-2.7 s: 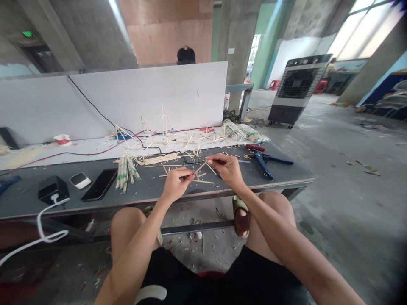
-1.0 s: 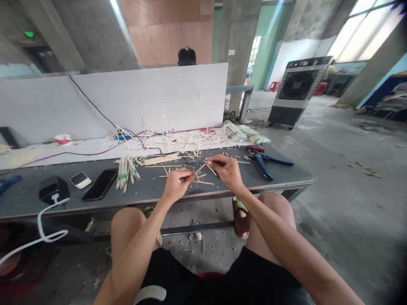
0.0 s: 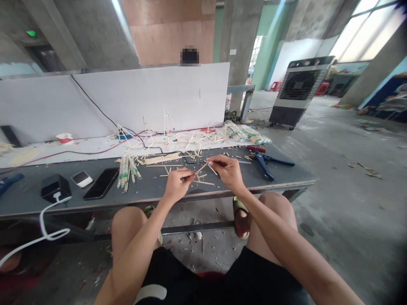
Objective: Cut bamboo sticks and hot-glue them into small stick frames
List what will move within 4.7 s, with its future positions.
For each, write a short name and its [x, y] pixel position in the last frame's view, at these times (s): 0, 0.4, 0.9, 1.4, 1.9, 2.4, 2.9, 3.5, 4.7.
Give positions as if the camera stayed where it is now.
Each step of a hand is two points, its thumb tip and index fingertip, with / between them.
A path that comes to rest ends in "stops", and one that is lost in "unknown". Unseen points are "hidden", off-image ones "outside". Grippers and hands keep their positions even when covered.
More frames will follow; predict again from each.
small bamboo stick frame: [198, 175] [197, 175] [197, 174] [197, 174] [197, 174] [197, 174] [198, 174] [189, 166] [175, 163]
left hand: [197, 175]/[199, 177] [196, 175]/[198, 177] [196, 175]/[198, 177] [196, 175]/[198, 177] [196, 175]/[198, 177] [196, 175]/[198, 177] [197, 175]/[199, 176] [190, 169]/[193, 169] [176, 167]/[177, 165]
right hand: [209, 162]/[206, 161] [209, 163]/[206, 162] [209, 163]/[207, 162] [209, 162]/[206, 162] [209, 163]/[206, 161] [209, 163]/[206, 161] [209, 161]/[207, 160] [216, 153]/[214, 153] [185, 169]/[186, 168]

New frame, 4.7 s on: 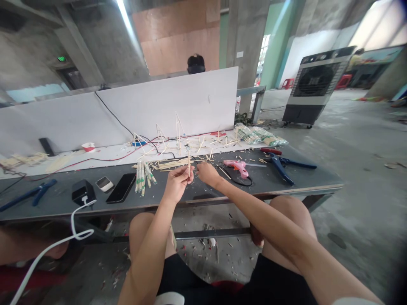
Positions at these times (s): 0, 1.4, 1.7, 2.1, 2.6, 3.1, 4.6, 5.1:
small bamboo stick frame: [189, 167] [199, 170] [195, 168] [197, 166] [198, 166] [208, 176] [195, 167] [195, 168]
pink hot glue gun: [237, 166] [237, 166] [237, 166] [242, 164] [255, 153] [254, 157] [237, 166] [236, 166]
left hand: [191, 171]/[192, 169] [199, 171]/[199, 170] [197, 170]/[196, 167] [199, 168]/[199, 166] [199, 171]/[201, 168] [207, 177]/[210, 174] [191, 165]/[193, 165] [191, 166]/[193, 165]
right hand: [198, 172]/[199, 172] [289, 135]/[285, 140] unknown

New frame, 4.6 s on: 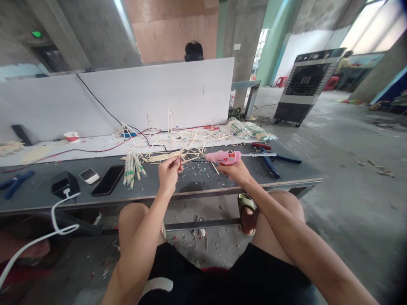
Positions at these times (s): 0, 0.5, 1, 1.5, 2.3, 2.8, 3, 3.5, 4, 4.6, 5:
right hand: [219, 169]/[227, 169] [220, 169]/[225, 168] [219, 169]/[225, 169] [219, 163]/[226, 163] [202, 171]/[200, 172] [206, 162]/[207, 161] stops

